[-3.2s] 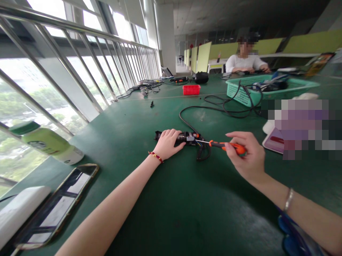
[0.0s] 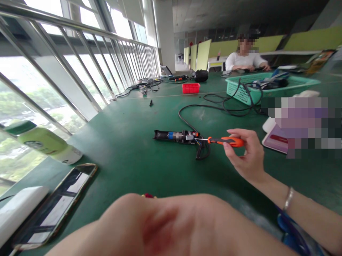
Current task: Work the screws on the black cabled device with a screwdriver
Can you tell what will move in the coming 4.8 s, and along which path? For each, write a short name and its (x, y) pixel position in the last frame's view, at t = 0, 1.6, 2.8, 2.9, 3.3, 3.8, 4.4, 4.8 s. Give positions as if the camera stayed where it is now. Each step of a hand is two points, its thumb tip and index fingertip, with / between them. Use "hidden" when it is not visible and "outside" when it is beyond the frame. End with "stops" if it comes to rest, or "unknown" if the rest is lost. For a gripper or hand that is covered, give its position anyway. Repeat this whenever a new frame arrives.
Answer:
right hand: (224, 144)/(228, 133) (221, 146)/(223, 139) (221, 146)/(225, 135) (223, 146)/(230, 132) (223, 146)/(230, 133) (220, 146)/(222, 141) (221, 147)/(226, 136) (222, 147)/(225, 136)

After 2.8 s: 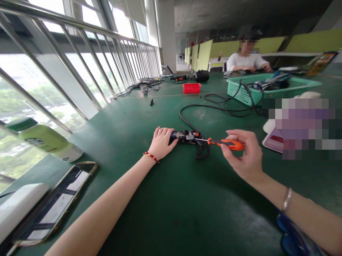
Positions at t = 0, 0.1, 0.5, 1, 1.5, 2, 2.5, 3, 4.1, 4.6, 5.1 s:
orange and black screwdriver: (222, 144) (220, 139) (220, 139) (222, 147) (220, 142) (220, 142) (220, 141) (222, 147) (220, 141) (213, 155) (206, 160)
black cabled device: (178, 137) (179, 136) (179, 136) (178, 136) (178, 137) (178, 137) (178, 136) (178, 136) (179, 136) (176, 138) (146, 139)
right hand: (222, 146)/(226, 134) (224, 146)/(231, 132) (223, 145)/(230, 132) (221, 146)/(222, 140) (222, 147)/(226, 135) (222, 147)/(226, 136) (222, 147)/(227, 134) (220, 146)/(222, 139) (220, 148)/(223, 137) (208, 161)/(204, 156) (205, 167)/(199, 164)

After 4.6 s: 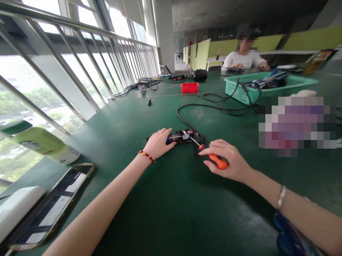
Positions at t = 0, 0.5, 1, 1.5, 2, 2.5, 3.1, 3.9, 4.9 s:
orange and black screwdriver: (210, 155) (203, 160) (202, 159) (202, 159) (202, 158) (208, 159) (204, 158) (210, 157) (213, 150)
black cabled device: (174, 138) (144, 139) (97, 137) (97, 139) (108, 133) (181, 136) (178, 133) stops
left hand: (175, 142)/(173, 130) (148, 143)/(143, 142) (104, 136)/(96, 132) (98, 139)/(96, 135) (114, 133)/(111, 124) (185, 141)/(185, 133) (124, 138)/(132, 134) (171, 157)/(175, 158) (174, 139)/(175, 139)
right hand: (205, 161)/(201, 156) (203, 167)/(196, 164) (203, 168)/(196, 163) (202, 168)/(196, 163) (203, 166)/(195, 162) (206, 163)/(201, 163) (203, 164)/(197, 162) (208, 160)/(203, 160) (210, 152)/(207, 156)

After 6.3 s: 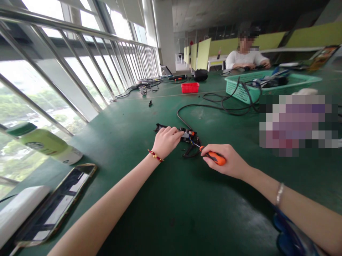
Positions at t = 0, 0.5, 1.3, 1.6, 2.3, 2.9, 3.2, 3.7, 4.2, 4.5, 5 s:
orange and black screwdriver: (209, 153) (209, 153) (212, 149) (215, 149) (220, 146) (211, 143) (209, 144) (212, 143) (212, 142) (211, 139) (210, 139)
left hand: (180, 136)/(183, 134) (178, 140)/(185, 134) (182, 148)/(184, 149) (183, 136)/(188, 133) (190, 137)/(191, 137) (179, 137)/(178, 127) (179, 137)/(179, 129) (181, 138)/(179, 132) (182, 139)/(180, 132) (182, 138)/(180, 132) (175, 130)/(176, 127)
right hand: (205, 159)/(202, 158) (205, 160)/(202, 159) (209, 152)/(205, 153) (211, 149)/(208, 152) (217, 146)/(218, 143) (211, 150)/(210, 144) (210, 149)/(209, 144) (212, 148)/(212, 143) (217, 143)/(213, 138) (216, 146)/(221, 133) (216, 145)/(219, 133)

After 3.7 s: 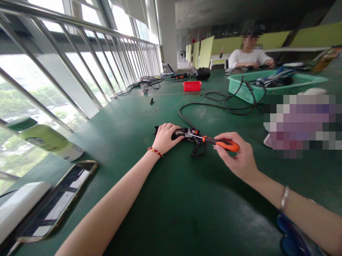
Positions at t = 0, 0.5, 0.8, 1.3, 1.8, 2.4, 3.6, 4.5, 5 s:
left hand: (183, 137)/(181, 130) (184, 137)/(182, 130) (184, 136)/(183, 130) (177, 128)/(179, 125) (178, 127)/(181, 127) (182, 135)/(187, 128) (177, 140)/(179, 132) stops
right hand: (216, 147)/(216, 142) (221, 142)/(217, 137) (220, 145)/(225, 131) (220, 144)/(224, 132) (219, 146)/(223, 130) (216, 148)/(217, 141) (214, 150)/(217, 138) (215, 152)/(216, 142) (217, 150)/(221, 136)

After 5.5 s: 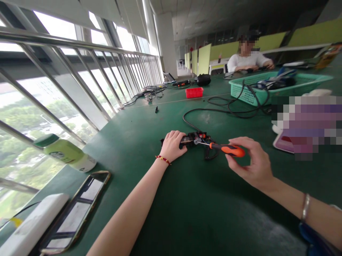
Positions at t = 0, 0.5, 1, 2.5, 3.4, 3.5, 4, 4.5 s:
orange and black screwdriver: (223, 148) (223, 152) (225, 153) (226, 151) (233, 146) (232, 146) (234, 145) (232, 141)
right hand: (227, 155)/(229, 143) (226, 156)/(227, 145) (225, 156)/(226, 150) (227, 152)/(223, 152) (238, 142)/(231, 145) (237, 142)/(230, 144) (238, 141)/(234, 144) (237, 144)/(239, 133)

